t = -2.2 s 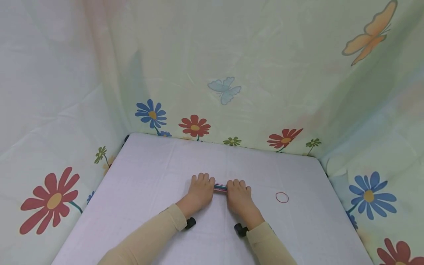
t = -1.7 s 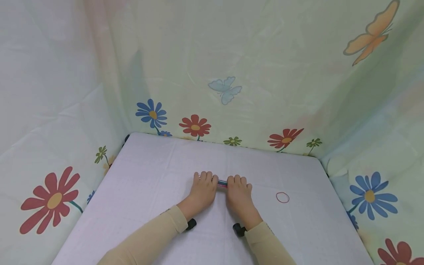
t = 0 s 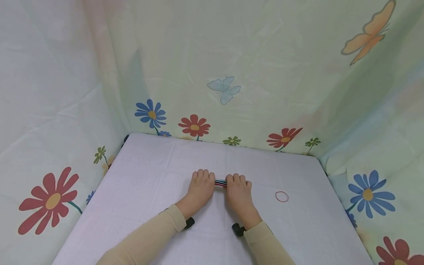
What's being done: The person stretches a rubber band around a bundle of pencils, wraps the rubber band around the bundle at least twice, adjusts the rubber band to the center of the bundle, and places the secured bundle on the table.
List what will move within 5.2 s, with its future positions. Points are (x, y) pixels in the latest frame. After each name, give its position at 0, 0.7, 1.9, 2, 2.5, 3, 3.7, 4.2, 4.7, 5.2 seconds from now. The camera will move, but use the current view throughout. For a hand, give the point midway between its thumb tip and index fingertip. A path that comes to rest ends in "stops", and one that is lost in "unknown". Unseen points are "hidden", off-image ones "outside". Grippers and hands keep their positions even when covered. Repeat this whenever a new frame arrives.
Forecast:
red rubber band: (282, 197) (282, 197) (282, 197) (282, 197) (282, 197) (282, 197) (282, 197) (282, 197) (276, 194) (272, 191)
right hand: (236, 185) (246, 171) (248, 168) (249, 167) (248, 167) (247, 167) (246, 168) (268, 178) (284, 194) (292, 200)

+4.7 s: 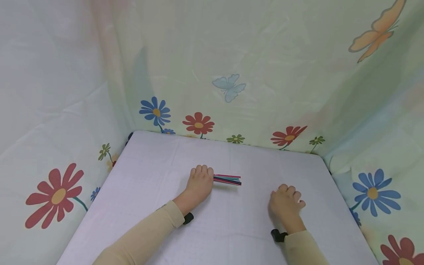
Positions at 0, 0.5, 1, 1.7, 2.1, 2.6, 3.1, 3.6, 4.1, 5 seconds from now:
red rubber band: (281, 192) (276, 189) (271, 186) (256, 180) (252, 185) (246, 185) (243, 186) (243, 188) (241, 190) (236, 183)
right hand: (288, 193) (297, 198) (280, 188) (267, 178) (260, 181) (257, 180) (252, 179) (248, 183) (245, 187) (241, 190)

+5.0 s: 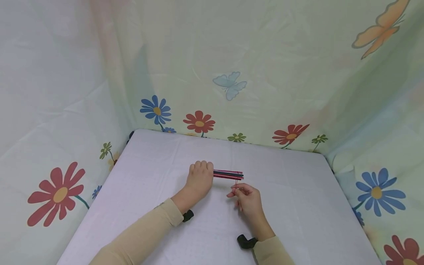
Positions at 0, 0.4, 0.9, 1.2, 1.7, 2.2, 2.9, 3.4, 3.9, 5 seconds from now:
right hand: (242, 189) (240, 187) (250, 180) (256, 179) (255, 181) (254, 180) (248, 179) (243, 179) (254, 178) (242, 180)

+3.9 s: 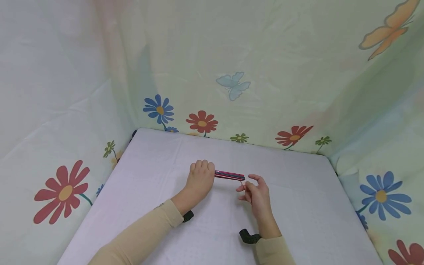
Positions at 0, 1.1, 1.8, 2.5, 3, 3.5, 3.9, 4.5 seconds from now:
right hand: (256, 179) (244, 181) (257, 180) (256, 178) (253, 175) (247, 179) (247, 176) (248, 180)

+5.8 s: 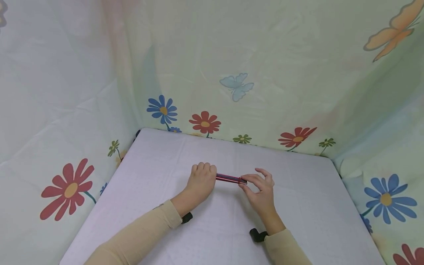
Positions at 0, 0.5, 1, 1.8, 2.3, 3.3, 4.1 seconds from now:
red rubber band: (239, 180) (239, 180) (238, 180) (236, 184) (234, 181) (232, 180) (227, 183)
right hand: (249, 182) (242, 182) (247, 182) (239, 184) (245, 183) (241, 182) (234, 183)

